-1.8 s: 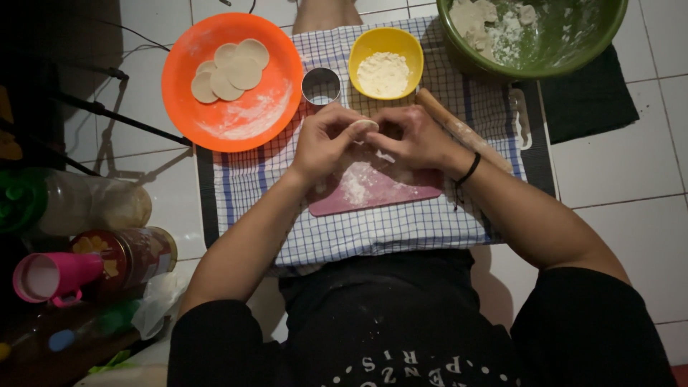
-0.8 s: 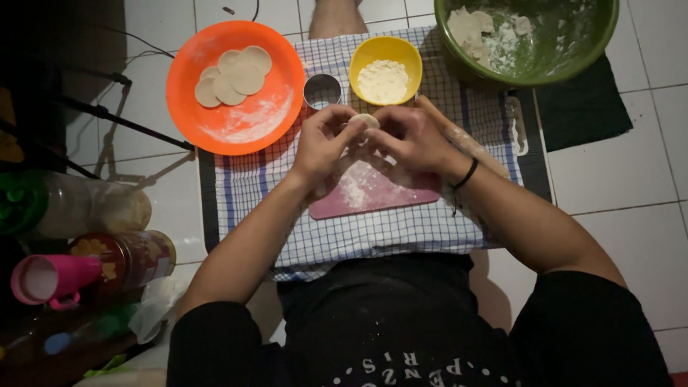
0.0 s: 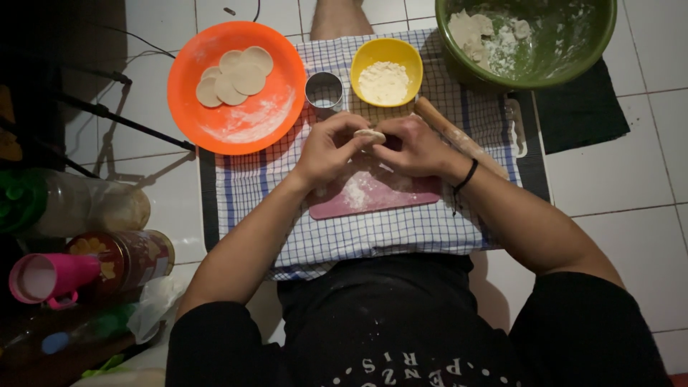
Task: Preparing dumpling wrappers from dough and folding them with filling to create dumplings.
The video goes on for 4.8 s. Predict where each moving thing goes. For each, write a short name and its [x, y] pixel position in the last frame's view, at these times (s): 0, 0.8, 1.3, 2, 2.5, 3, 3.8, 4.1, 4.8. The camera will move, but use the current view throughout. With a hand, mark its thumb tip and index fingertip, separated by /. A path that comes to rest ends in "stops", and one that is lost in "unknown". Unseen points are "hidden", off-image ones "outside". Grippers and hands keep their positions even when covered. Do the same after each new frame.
right hand: [368, 150]/[377, 147] [365, 150]/[381, 152] [367, 148]/[378, 152] [366, 151]/[381, 157] [365, 150]/[381, 157] [366, 150]/[387, 159] [363, 151]/[383, 155] [368, 148]/[388, 158] [363, 148]/[381, 153]

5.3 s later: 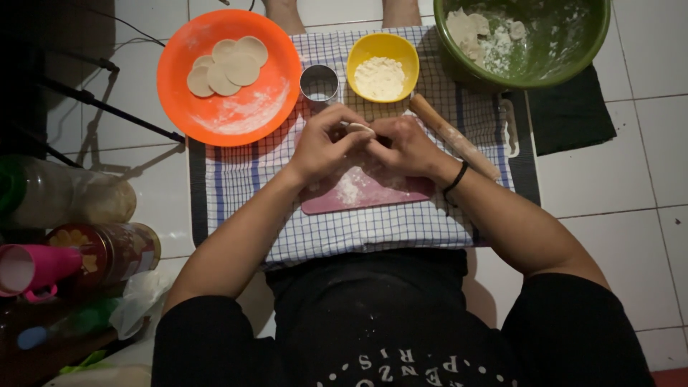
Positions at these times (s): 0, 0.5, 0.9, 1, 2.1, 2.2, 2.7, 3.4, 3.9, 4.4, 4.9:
left hand: [372, 139]/[371, 129] [371, 135]/[367, 134] [370, 139]/[368, 129] [369, 138]/[368, 129] [369, 135]/[368, 130] [369, 131]/[370, 127] [364, 130]/[364, 123] [366, 126]/[369, 110] [368, 123]/[372, 111] [359, 118]/[360, 112] [372, 132]/[373, 115]
right hand: [365, 141]/[377, 150] [360, 147]/[373, 151] [359, 149]/[377, 155] [360, 149]/[378, 154] [360, 150]/[380, 157] [362, 148]/[381, 158] [357, 156]/[376, 159] [361, 142]/[381, 160] [362, 135]/[381, 153] [358, 139]/[379, 152] [361, 143]/[384, 155]

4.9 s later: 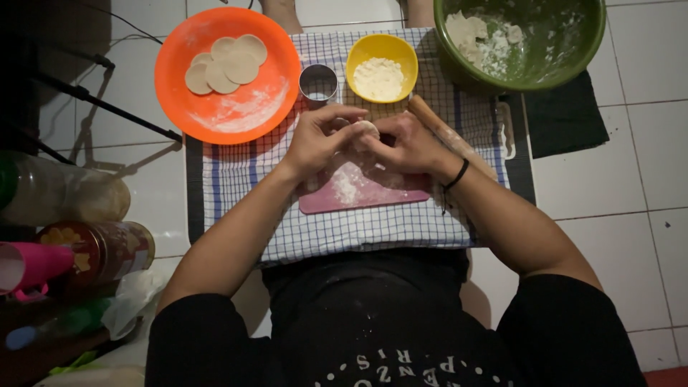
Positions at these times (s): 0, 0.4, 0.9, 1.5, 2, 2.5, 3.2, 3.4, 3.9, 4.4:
small round dough wrapper: [365, 131] [365, 134] [364, 132] [364, 130] [364, 124] [362, 124] [364, 129] [362, 125] [370, 117] [367, 125]
left hand: [370, 131]/[371, 114] [364, 130]/[373, 114] [362, 127]/[366, 118] [363, 121]/[361, 107] [364, 121]/[365, 107] [363, 118]/[363, 108] [366, 125]/[363, 117] [365, 117]/[360, 112] [362, 114]/[359, 99] [364, 116]/[361, 108]
right hand: [359, 142]/[382, 154] [359, 141]/[380, 150] [358, 140]/[378, 150] [356, 140]/[375, 149] [358, 138]/[376, 150] [357, 136]/[374, 148] [360, 141]/[378, 153] [358, 140]/[375, 150] [361, 129]/[369, 136] [358, 138]/[369, 143]

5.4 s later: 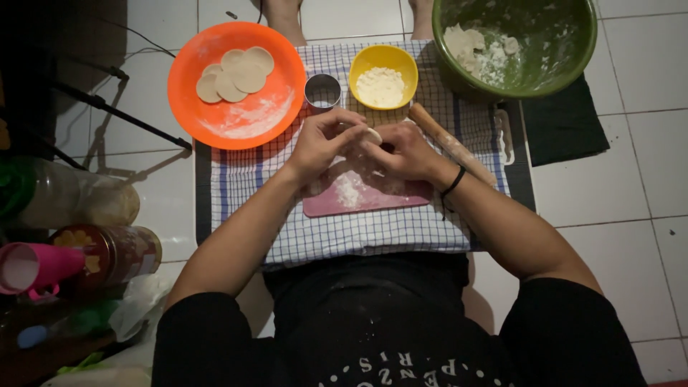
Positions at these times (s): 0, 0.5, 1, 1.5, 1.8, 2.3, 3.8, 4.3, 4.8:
left hand: [366, 132]/[366, 125] [362, 129]/[361, 124] [364, 132]/[363, 122] [364, 130]/[363, 126] [368, 130]/[367, 125] [373, 126]/[375, 126] [369, 141]/[369, 126] [366, 135]/[370, 130] [370, 143]/[364, 149]
right hand: [361, 147]/[380, 160] [361, 146]/[385, 160] [360, 141]/[381, 153] [363, 137]/[384, 156] [361, 143]/[379, 161] [369, 131]/[390, 155] [366, 140]/[389, 160] [372, 131]/[386, 154] [373, 130]/[387, 151]

